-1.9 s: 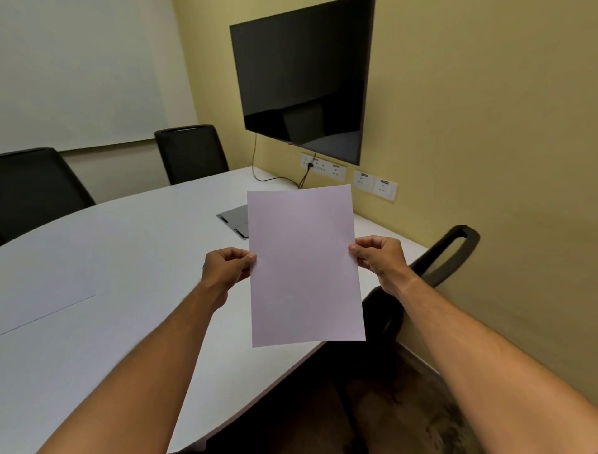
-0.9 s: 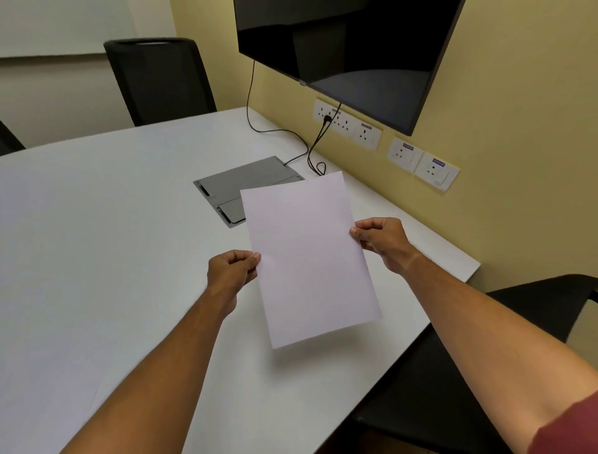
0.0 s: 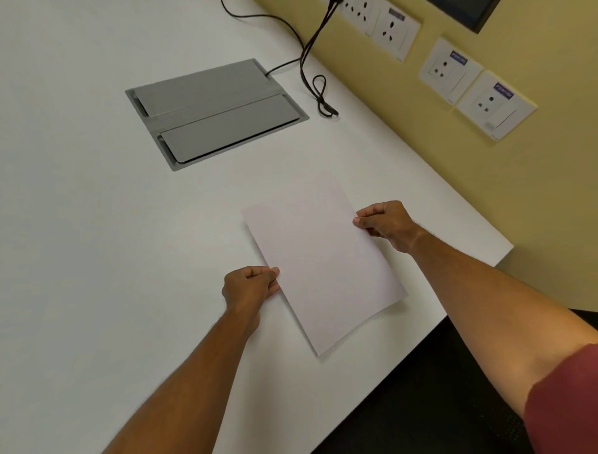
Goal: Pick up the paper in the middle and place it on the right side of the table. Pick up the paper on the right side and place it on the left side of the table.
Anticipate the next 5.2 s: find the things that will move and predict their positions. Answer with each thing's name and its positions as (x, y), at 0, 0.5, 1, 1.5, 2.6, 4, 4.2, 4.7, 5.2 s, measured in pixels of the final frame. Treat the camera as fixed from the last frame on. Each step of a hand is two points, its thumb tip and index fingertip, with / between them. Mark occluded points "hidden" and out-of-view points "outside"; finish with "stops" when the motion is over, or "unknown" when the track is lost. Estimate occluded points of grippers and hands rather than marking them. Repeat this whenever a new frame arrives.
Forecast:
white paper sheet: (320, 259) (329, 269) (332, 265) (331, 260) (318, 265) stops
left hand: (276, 271)/(272, 272) (289, 273)/(283, 277) (292, 270)/(288, 276) (291, 265)/(287, 273) (289, 250)/(273, 240) unknown
right hand: (355, 223)/(356, 220) (360, 237)/(362, 231) (359, 229)/(361, 226) (359, 226)/(361, 223) (352, 214)/(365, 192) unknown

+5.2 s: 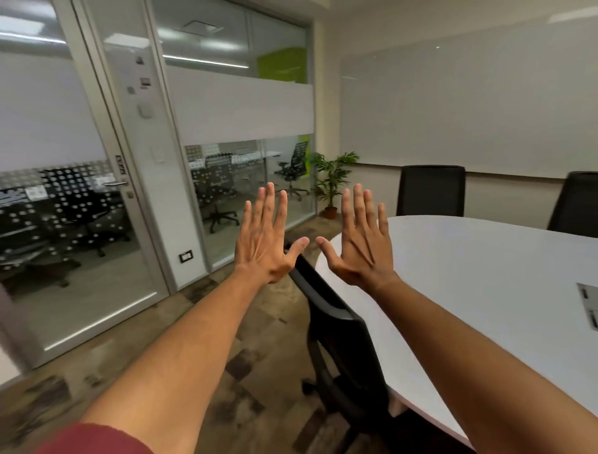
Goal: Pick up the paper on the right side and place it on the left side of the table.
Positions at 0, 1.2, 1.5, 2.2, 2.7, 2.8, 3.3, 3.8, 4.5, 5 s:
left hand: (307, 235)/(280, 189) (197, 197)/(178, 173) (208, 188)/(193, 167) (241, 172)/(235, 155) (287, 164)/(284, 148) (295, 163)/(292, 148) (335, 159)/(337, 144) (360, 169)/(367, 155) (388, 194)/(403, 184) (393, 215)/(411, 209)
right hand: (320, 235)/(350, 191) (204, 195)/(221, 171) (213, 187)/(228, 166) (246, 174)/(259, 159) (290, 167)/(303, 154) (298, 166)/(311, 154) (336, 163)/(349, 151) (358, 172)/(370, 161) (387, 196)/(400, 191) (392, 217)/(403, 213)

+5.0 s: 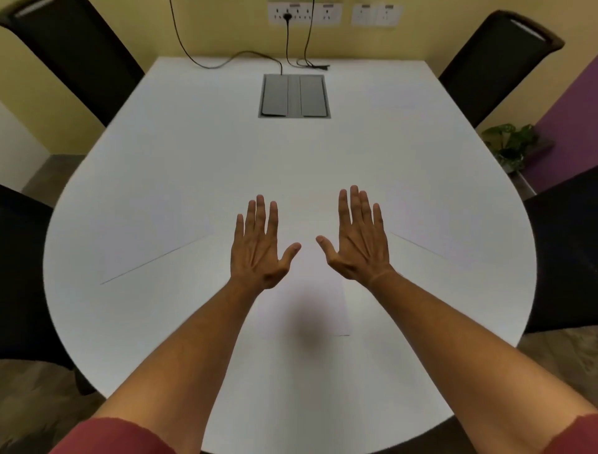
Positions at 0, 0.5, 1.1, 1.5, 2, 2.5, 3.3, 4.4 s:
white paper sheet: (304, 286) (304, 286) (304, 286) (301, 282) (299, 283) (299, 260) (239, 218) outside
left hand: (297, 241)/(270, 201) (288, 278)/(265, 249) (278, 271)/(253, 258) (263, 269)/(264, 270) (263, 268)/(260, 266) (253, 252)/(255, 253) (162, 219)/(160, 219) unknown
right hand: (320, 235)/(346, 191) (326, 266)/(342, 234) (323, 279)/(342, 256) (325, 273)/(342, 252) (332, 262)/(339, 258) (335, 246)/(337, 245) (292, 200)/(293, 196) outside

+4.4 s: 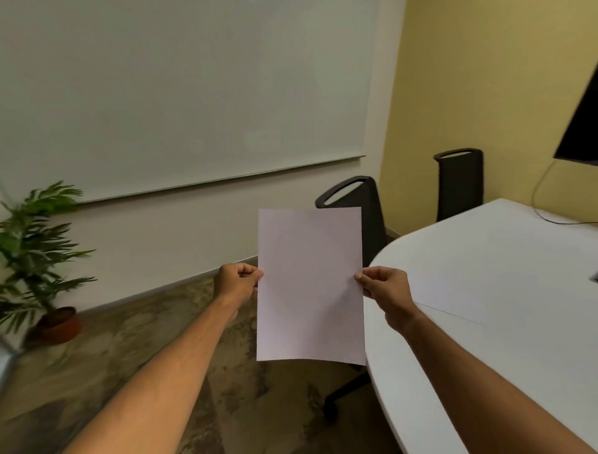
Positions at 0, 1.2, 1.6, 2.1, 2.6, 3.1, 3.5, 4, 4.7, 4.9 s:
white paper sheet: (310, 285) (256, 195) (278, 178) (305, 165) (345, 163) (393, 166) (431, 169) (483, 185) (507, 211) (508, 217)
left hand: (261, 271)/(260, 273) (233, 188)/(232, 189) (261, 171)/(260, 171) (295, 158)/(293, 157) (339, 154)/(337, 154) (391, 155)/(390, 155) (435, 156)/(433, 156) (487, 170)/(484, 170) (519, 198)/(518, 197) (521, 206)/(521, 204)
right hand: (357, 273)/(355, 276) (279, 192)/(279, 194) (297, 177)/(297, 178) (321, 166)/(321, 168) (360, 165)/(360, 166) (404, 170)/(404, 170) (436, 173)/(437, 174) (488, 189)/(490, 190) (510, 217)/(511, 220) (507, 223)/(507, 226)

